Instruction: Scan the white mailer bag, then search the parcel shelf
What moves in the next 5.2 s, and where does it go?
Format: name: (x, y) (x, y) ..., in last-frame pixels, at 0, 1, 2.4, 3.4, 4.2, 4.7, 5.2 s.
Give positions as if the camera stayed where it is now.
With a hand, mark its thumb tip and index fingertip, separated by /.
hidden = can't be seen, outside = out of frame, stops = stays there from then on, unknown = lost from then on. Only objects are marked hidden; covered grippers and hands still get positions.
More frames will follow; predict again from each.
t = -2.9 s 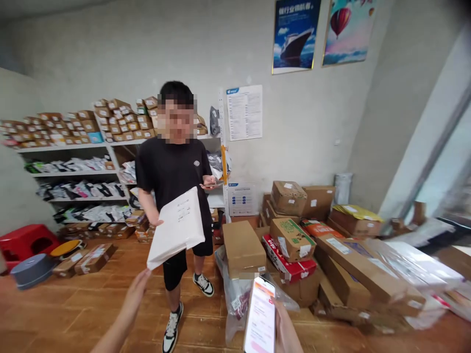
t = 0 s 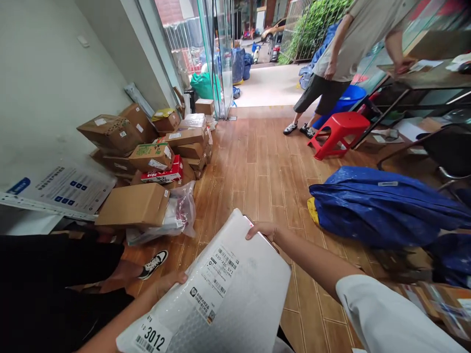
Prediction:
white bubble mailer bag: (217, 299) (172, 330) outside outside outside outside outside
smartphone: hidden (230, 242) (232, 308) outside outside outside outside
left hand: (189, 286)/(206, 282) outside/(186, 320) outside/(183, 344) outside/(179, 342) outside/(183, 334) outside/(182, 332) outside
right hand: (248, 239)/(238, 235) (221, 227)/(219, 236) (235, 294)/(230, 280) (197, 334)/(185, 343) (195, 333)/(186, 344) (190, 340)/(192, 326) unknown

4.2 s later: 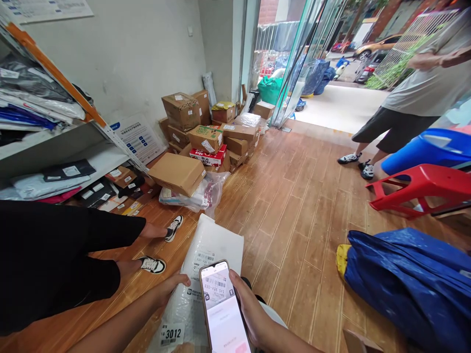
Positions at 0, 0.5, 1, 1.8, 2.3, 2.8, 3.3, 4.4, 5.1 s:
white bubble mailer bag: (197, 284) (200, 281) (166, 283) (65, 260) (163, 142) (163, 142) hidden hidden hidden
smartphone: (224, 310) (227, 303) (221, 285) (213, 255) (230, 253) (246, 269) (242, 267) (231, 273) (205, 270)
left hand: (189, 284)/(197, 277) (190, 284)/(197, 275) (156, 296)/(170, 283) (37, 227)/(84, 236) (202, 236)/(213, 225) (223, 315)/(229, 234) (224, 294)/(232, 233) (217, 296)/(221, 238) (188, 282)/(202, 237)
right hand: (229, 270)/(212, 277) (223, 273)/(218, 269) unknown

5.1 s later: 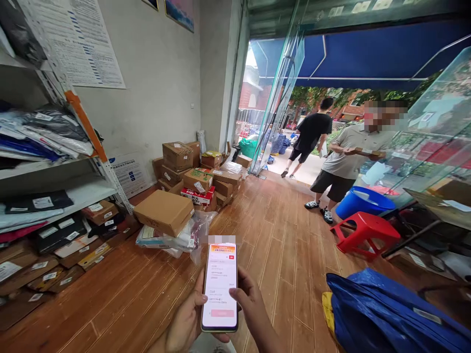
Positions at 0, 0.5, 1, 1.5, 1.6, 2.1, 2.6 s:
smartphone: (221, 286) (175, 286) (115, 289) (81, 250) (69, 240) (16, 232) outside
left hand: (209, 296)/(212, 263) (156, 299)/(168, 268) unknown
right hand: (229, 288)/(226, 265) (174, 251)/(182, 245) (125, 251)/(130, 247) (85, 225)/(86, 227) (70, 222)/(77, 219) (18, 215)/(10, 217) outside

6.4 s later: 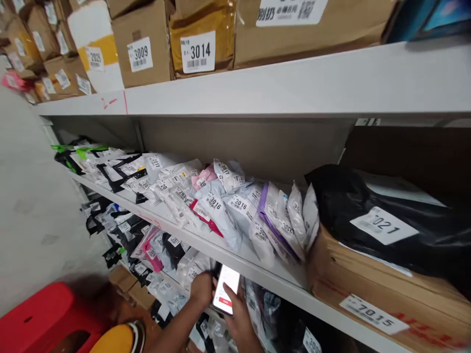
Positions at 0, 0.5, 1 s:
smartphone: (227, 289) (242, 296) (240, 289)
black plastic parcel bag: (215, 277) (214, 298) (211, 301)
left hand: (214, 281)/(215, 280) (213, 294)/(216, 291) (209, 300)/(211, 305)
right hand: (224, 280)/(228, 268) (238, 287)/(245, 276) (234, 286)/(243, 272)

